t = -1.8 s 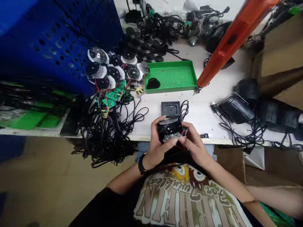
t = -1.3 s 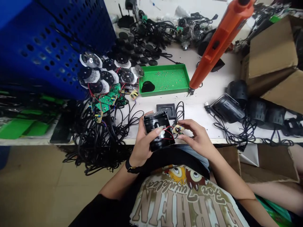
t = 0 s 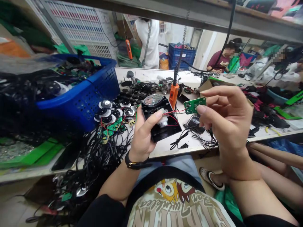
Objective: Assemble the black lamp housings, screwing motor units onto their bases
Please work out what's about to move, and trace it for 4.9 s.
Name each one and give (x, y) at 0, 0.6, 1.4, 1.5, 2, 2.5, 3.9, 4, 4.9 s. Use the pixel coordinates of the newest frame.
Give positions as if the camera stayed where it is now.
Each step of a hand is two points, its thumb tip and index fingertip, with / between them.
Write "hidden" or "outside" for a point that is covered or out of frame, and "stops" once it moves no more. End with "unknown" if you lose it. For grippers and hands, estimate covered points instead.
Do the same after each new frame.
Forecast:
black lamp housing half with wired motor unit: (160, 117) (157, 133) (157, 138) (157, 139) (153, 135) (156, 134) (152, 133) (153, 134) (154, 135)
left hand: (162, 109)/(153, 96) (164, 127)/(148, 115) (156, 132)/(146, 123) (157, 132)/(148, 123) (151, 128)/(144, 122) (156, 128)/(150, 123) (161, 137)/(142, 126) (162, 137)/(142, 127) (163, 139)/(143, 128)
right hand: (198, 107)/(202, 94) (180, 142)/(168, 139) (171, 143)/(163, 147) (170, 143)/(162, 147) (180, 137)/(172, 139) (168, 140)/(163, 143) (169, 148)/(169, 143) (171, 144)/(166, 141) (168, 143)/(164, 143)

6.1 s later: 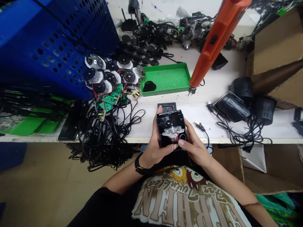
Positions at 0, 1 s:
left hand: (179, 144)/(159, 109) (170, 138)/(160, 114)

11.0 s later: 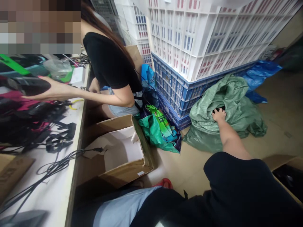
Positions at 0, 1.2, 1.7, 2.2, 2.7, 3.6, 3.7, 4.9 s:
black lamp housing cover half: (220, 110) hidden hidden outside outside hidden hidden hidden

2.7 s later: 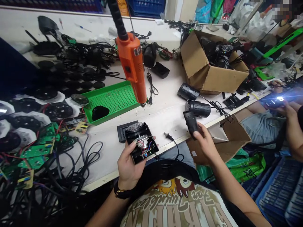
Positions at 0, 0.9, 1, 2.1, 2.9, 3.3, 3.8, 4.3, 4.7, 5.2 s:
black lamp housing half with wired motor unit: (141, 143) (138, 144) (135, 148) (138, 151) (140, 143) (134, 149) (131, 150) (156, 166) (158, 159) (158, 154)
black lamp housing cover half: (191, 124) (157, 132) (153, 136) (147, 145) (150, 138) (139, 143) (137, 144) (160, 158) (161, 152) (160, 149)
left hand: (136, 140)/(138, 130) (119, 151)/(122, 131) (120, 153)/(121, 132) (147, 152)/(122, 136) unknown
right hand: (193, 130)/(192, 123) (158, 149)/(162, 120) (154, 152)/(157, 124) (155, 156)/(153, 130) (153, 155)/(153, 125) (146, 165)/(145, 131) (159, 139)/(155, 130) (174, 145)/(145, 149) (169, 133)/(149, 144) (170, 150)/(151, 130)

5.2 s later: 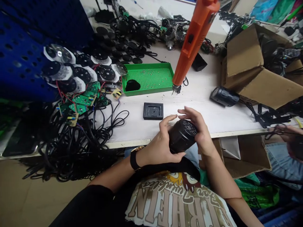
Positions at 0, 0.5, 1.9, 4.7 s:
black lamp housing half with wired motor unit: (180, 139) (184, 141) (180, 127) (179, 129)
left hand: (184, 154)/(178, 116) (189, 155)/(185, 126) (169, 121)/(178, 122) (172, 120)/(187, 130)
right hand: (200, 138)/(180, 114) (183, 139)/(186, 128) (209, 175)/(181, 142) (218, 120)/(196, 116)

